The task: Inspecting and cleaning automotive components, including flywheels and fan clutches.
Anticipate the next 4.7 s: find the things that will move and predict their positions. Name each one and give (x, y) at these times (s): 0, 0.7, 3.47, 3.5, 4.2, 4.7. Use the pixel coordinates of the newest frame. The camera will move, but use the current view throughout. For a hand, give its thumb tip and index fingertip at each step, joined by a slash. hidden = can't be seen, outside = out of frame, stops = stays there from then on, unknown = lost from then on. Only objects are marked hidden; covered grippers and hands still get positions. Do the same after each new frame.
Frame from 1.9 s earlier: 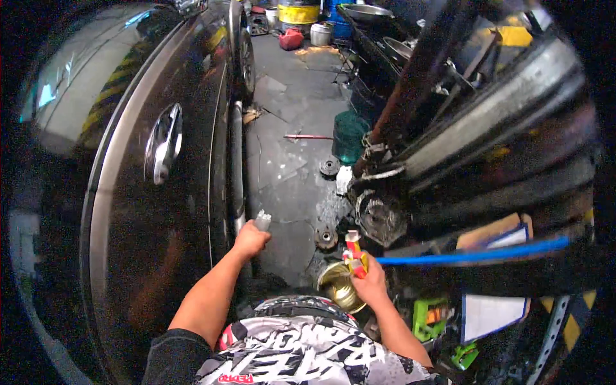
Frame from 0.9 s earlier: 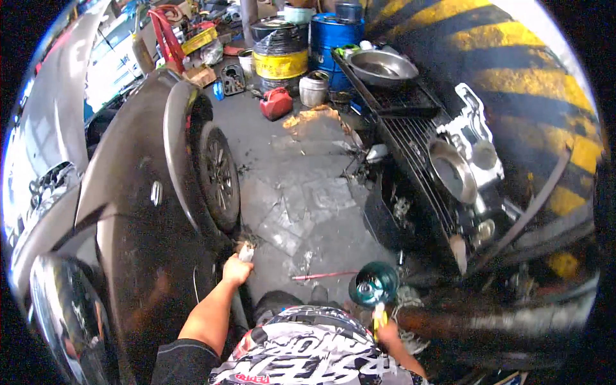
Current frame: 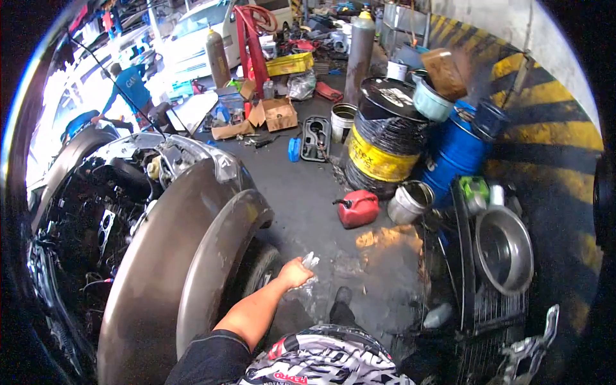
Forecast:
bunch of small grey squeeze tubes: (309, 262) (287, 167) (270, 106) (268, 105) (297, 112) (314, 131)
bunch of red and yellow cartons: (399, 350) (384, 182) (312, 169) (310, 167) (295, 180) (275, 180)
left hand: (309, 274)/(304, 271) (290, 172)/(285, 174) (266, 107)/(263, 108) (267, 106)/(265, 107) (290, 115)/(291, 114) (308, 128)/(311, 129)
right hand: (399, 352)/(410, 345) (388, 188)/(392, 183) (301, 168)/(305, 173) (301, 168)/(304, 173) (286, 176)/(289, 182) (272, 175)/(275, 183)

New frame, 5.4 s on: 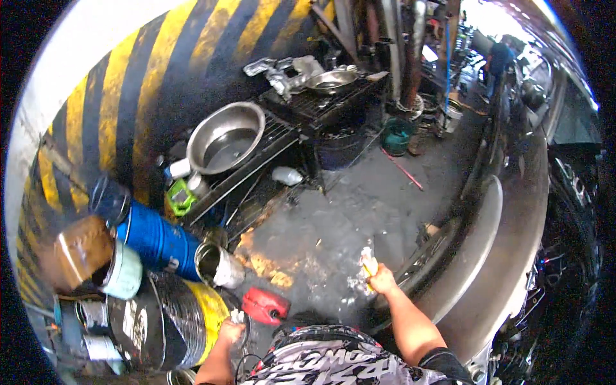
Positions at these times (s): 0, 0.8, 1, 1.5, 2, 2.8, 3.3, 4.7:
bunch of small grey squeeze tubes: (237, 317) (313, 185) (347, 163) (393, 131) (423, 111) (453, 92) (465, 85) (472, 66)
bunch of red and yellow cartons: (369, 269) (412, 258) (416, 265) (467, 152) (479, 128) (483, 92) (487, 84) (484, 71)
left hand: (244, 327)/(240, 323) (313, 194)/(308, 194) (340, 166)/(335, 166) (381, 137)/(374, 138) (423, 113)/(420, 114) (445, 102)/(444, 104) (464, 85)/(463, 86) (474, 67)/(470, 67)
right hand: (367, 279)/(377, 270) (410, 265)/(414, 266) (406, 260)/(407, 262) (465, 155)/(469, 155) (476, 131)/(478, 131) (485, 94)/(486, 94) (487, 84)/(488, 86) (485, 72)/(486, 72)

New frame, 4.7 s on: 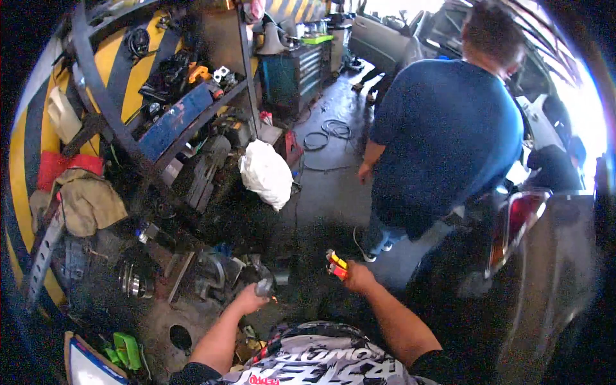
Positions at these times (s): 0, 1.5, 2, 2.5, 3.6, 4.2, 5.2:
bunch of small grey squeeze tubes: (264, 286) hidden (299, 103) (311, 76) (312, 30) (308, 33) (307, 34)
bunch of red and yellow cartons: (337, 266) (364, 138) (366, 101) (372, 89) (324, 33) stops
left hand: (269, 301)/(259, 289) (278, 129)/(273, 133) (300, 105)/(297, 105) (312, 76)/(308, 77) (314, 31)/(311, 30) (311, 34)/(307, 34) (309, 35)/(305, 34)
right hand: (341, 277)/(345, 266) (363, 139)/(368, 140) (365, 101)/(368, 102) (369, 90)/(371, 91) (325, 34)/(322, 34) stops

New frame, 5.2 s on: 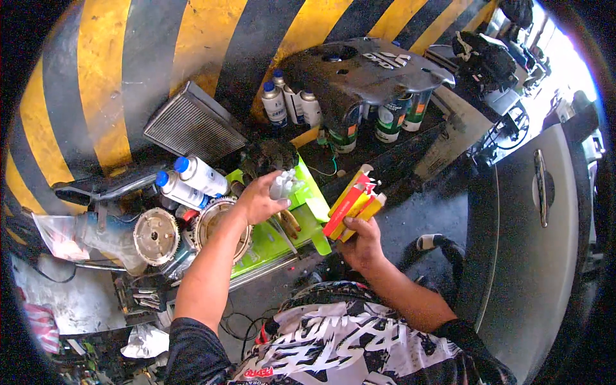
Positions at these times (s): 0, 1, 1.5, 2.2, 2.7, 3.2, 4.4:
bunch of small grey squeeze tubes: (283, 186) (270, 166) (269, 164) (290, 165) hidden hidden hidden
bunch of red and yellow cartons: (353, 205) (378, 194) (318, 186) hidden hidden hidden hidden
green cardboard box with flap: (274, 223) (273, 221) (270, 221) (272, 223) (276, 227) (272, 228) (220, 254)
left hand: (287, 203)/(285, 176) (280, 180)/(273, 156) (279, 178)/(273, 157) (290, 178)/(286, 160) (296, 190)/(294, 181) (268, 181)/(260, 149) (196, 259)/(203, 250)
right hand: (347, 220)/(345, 203) (369, 207)/(369, 190) (319, 203)/(332, 184) (303, 194)/(318, 180) (329, 188)/(334, 171) (291, 203)/(299, 197) (264, 226)/(272, 210)

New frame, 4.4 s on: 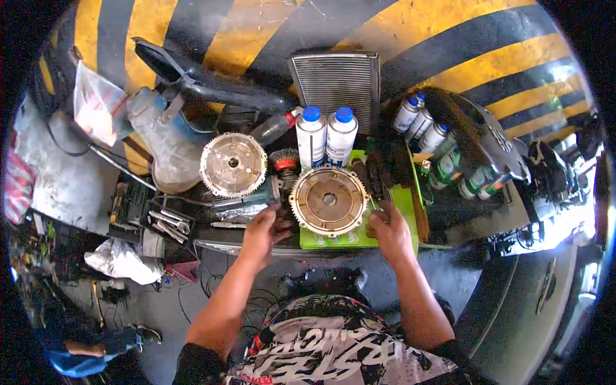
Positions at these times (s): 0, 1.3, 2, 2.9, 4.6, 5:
large finned fan clutch half with brown grooved face: (329, 200) (245, 127) hidden hidden hidden outside
left hand: (271, 212)/(278, 206) (170, 147)/(219, 96) unknown
right hand: (372, 215)/(377, 205) (430, 117)/(364, 93) outside unknown

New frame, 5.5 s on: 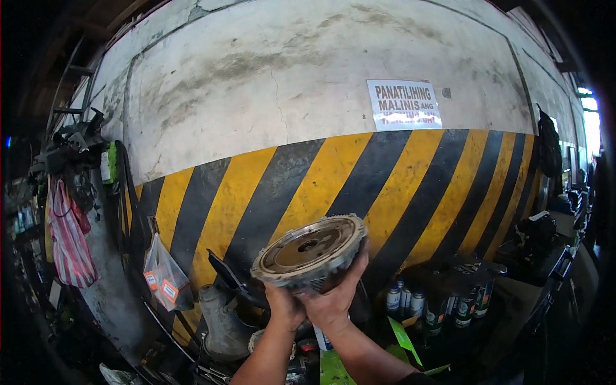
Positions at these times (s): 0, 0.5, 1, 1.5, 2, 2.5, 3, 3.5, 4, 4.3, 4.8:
large finned fan clutch half with brown grooved face: (310, 251) (303, 260) (336, 248) (337, 250) (397, 257) (402, 265) (413, 267) (414, 270) (413, 277) stops
smaller silver finned fan clutch half: (259, 342) (259, 342) (259, 342) (259, 342) (259, 342) (267, 345) (266, 341) (259, 339) (222, 307) (217, 285) (265, 262)
left hand: (264, 265)/(286, 250) (271, 266)/(294, 249) (292, 268)/(292, 249) (296, 278)/(287, 259) (224, 368)/(238, 366) (248, 354)/(270, 354) (254, 343)/(271, 337) (260, 344)/(270, 337) (221, 314)/(235, 302) (209, 287)/(219, 272) (243, 266)/(247, 244)
right hand: (290, 289)/(361, 241) (287, 291)/(352, 252) (372, 270)/(354, 237) (388, 265)/(357, 235) (436, 271)/(416, 238) (425, 283)/(419, 246) (437, 284)/(425, 248) (436, 285)/(425, 253) (440, 304)/(439, 258) (451, 307)/(433, 262) (467, 298)/(435, 257)

